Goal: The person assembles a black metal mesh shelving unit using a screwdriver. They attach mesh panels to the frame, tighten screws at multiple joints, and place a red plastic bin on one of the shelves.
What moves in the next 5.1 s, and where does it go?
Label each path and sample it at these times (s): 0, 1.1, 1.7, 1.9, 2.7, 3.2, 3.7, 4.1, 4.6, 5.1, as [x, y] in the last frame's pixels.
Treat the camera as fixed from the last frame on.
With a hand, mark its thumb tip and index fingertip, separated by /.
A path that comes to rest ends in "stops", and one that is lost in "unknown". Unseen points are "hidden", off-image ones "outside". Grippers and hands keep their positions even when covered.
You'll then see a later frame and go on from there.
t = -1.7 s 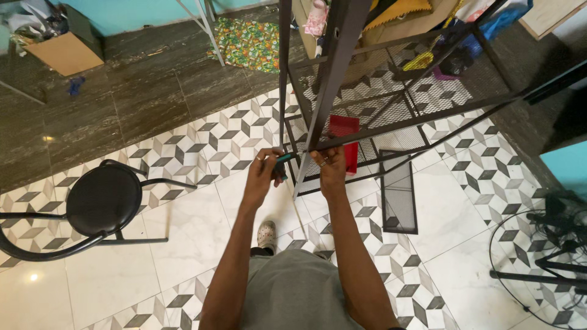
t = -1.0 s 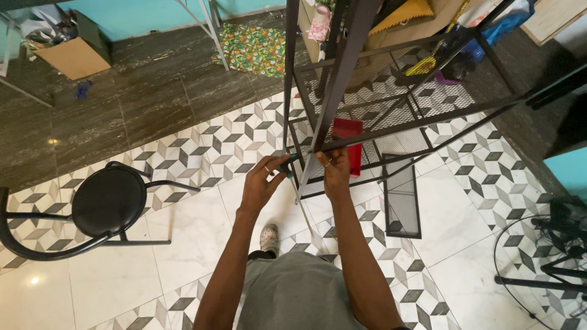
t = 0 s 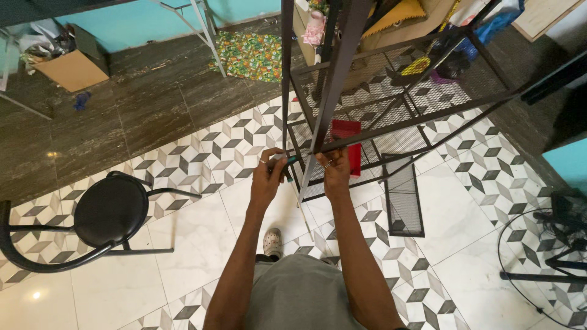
green and black T-handle screwdriver: [288, 163] [288, 158] [287, 165] [286, 166] [288, 161] [287, 165] [282, 170] [299, 166] [275, 183] [301, 182]
left hand: [284, 161]/[283, 155] [285, 153]/[276, 142] [276, 169]/[288, 157] [287, 180]/[287, 157] [279, 154]/[283, 155] [284, 155]/[291, 160] [297, 161]/[292, 152] [309, 157]/[305, 151] [304, 151]/[308, 160] [294, 158]/[298, 170]

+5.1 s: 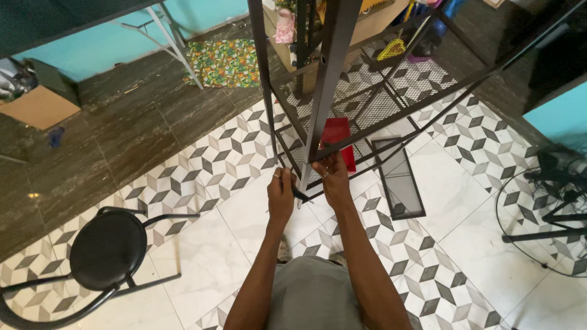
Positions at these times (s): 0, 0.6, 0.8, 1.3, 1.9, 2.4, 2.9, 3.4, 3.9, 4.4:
green and black T-handle screwdriver: [297, 193] [307, 203] [323, 203] [352, 195] [360, 204] [427, 160] [520, 101] [550, 66] [509, 9] outside
left hand: [286, 170]/[292, 181] [314, 188]/[315, 192] [324, 186]/[327, 194] [345, 179]/[350, 185] [356, 197]/[356, 192] [441, 157]/[423, 149] [537, 93]/[530, 88] [545, 59]/[542, 53] [503, 7]/[498, 5] outside
right hand: [312, 165]/[322, 144] [328, 170]/[326, 163] [337, 177]/[326, 181] [362, 176]/[354, 178] [367, 165]/[363, 163] [441, 145]/[416, 150] [521, 98]/[506, 92] [543, 60]/[532, 61] [509, 3]/[497, 7] outside

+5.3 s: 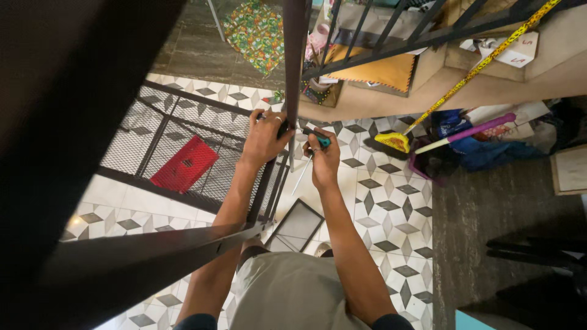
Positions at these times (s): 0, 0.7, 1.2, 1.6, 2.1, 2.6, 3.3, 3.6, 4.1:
left hand: [292, 132]/[286, 119] [295, 130]/[287, 122] [297, 124]/[287, 125] [298, 121]/[288, 124] [306, 134]/[290, 126] [296, 133]/[297, 126] [289, 120]/[286, 121] stops
right hand: [311, 135]/[315, 129] [310, 133]/[314, 126] [311, 129]/[311, 132] [313, 127]/[314, 133] [326, 129]/[320, 135] [310, 147]/[309, 145] [326, 124]/[323, 123] [323, 127]/[327, 126] [323, 119]/[312, 119]

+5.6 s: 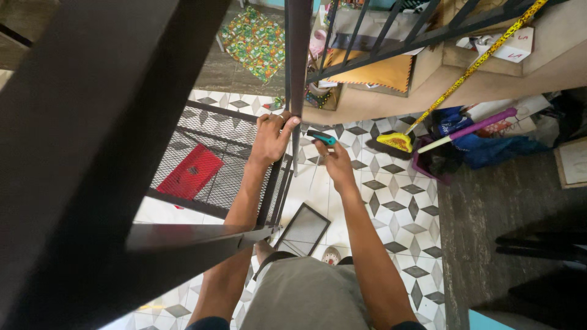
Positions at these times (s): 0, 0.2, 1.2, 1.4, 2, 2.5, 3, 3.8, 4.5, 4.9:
right hand: [314, 142]/[315, 140] [324, 138]/[317, 143] [326, 144]/[327, 130] [320, 145]/[324, 139] [328, 137]/[330, 125] [323, 145]/[327, 131] [330, 133]/[331, 123] [325, 147]/[323, 136] [328, 142]/[337, 124] [326, 144]/[330, 131]

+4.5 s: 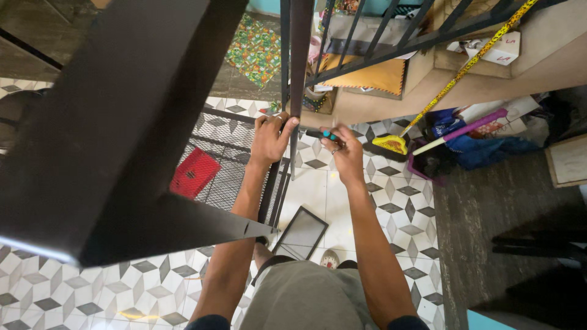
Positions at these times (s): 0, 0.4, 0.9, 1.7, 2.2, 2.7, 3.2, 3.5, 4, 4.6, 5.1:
left hand: [294, 122]/[289, 119] [294, 121]/[288, 120] [294, 121]/[289, 119] [293, 121]/[289, 118] [293, 120]/[288, 121] [292, 120]/[286, 120] [292, 119]/[287, 118] [297, 126]/[288, 121] [299, 139]/[294, 130] [301, 136]/[299, 130] [301, 138]/[299, 130]
right hand: [324, 142]/[332, 125] [322, 144]/[325, 133] [324, 134]/[321, 130] [322, 144]/[327, 133] [330, 130]/[324, 132] [325, 145]/[322, 137] [324, 139]/[322, 129] [326, 133]/[334, 119] [324, 139]/[327, 125] [325, 149]/[327, 134] [337, 131]/[325, 133]

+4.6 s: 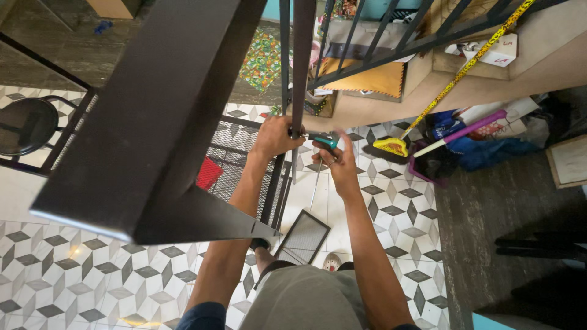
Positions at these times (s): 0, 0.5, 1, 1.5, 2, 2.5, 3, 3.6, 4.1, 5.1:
green and black T-handle screwdriver: [324, 142] [324, 139] [323, 141] [325, 141] [328, 135] [327, 145] [320, 137] [329, 158] [319, 232] [187, 255]
left hand: [301, 138]/[300, 132] [301, 140]/[300, 132] [302, 138]/[300, 131] [303, 139]/[299, 133] [303, 140]/[300, 131] [303, 139]/[301, 132] [306, 140]/[299, 132] [296, 148]/[287, 121] [233, 217]/[238, 217] [172, 248]/[182, 244]
right hand: [325, 151]/[327, 136] [337, 133]/[325, 135] [325, 150]/[320, 142] [322, 146]/[327, 139] [333, 140]/[335, 127] [324, 145]/[322, 139] [305, 139]/[311, 137] [317, 157]/[319, 154] [304, 230]/[306, 234] [177, 258]/[179, 250]

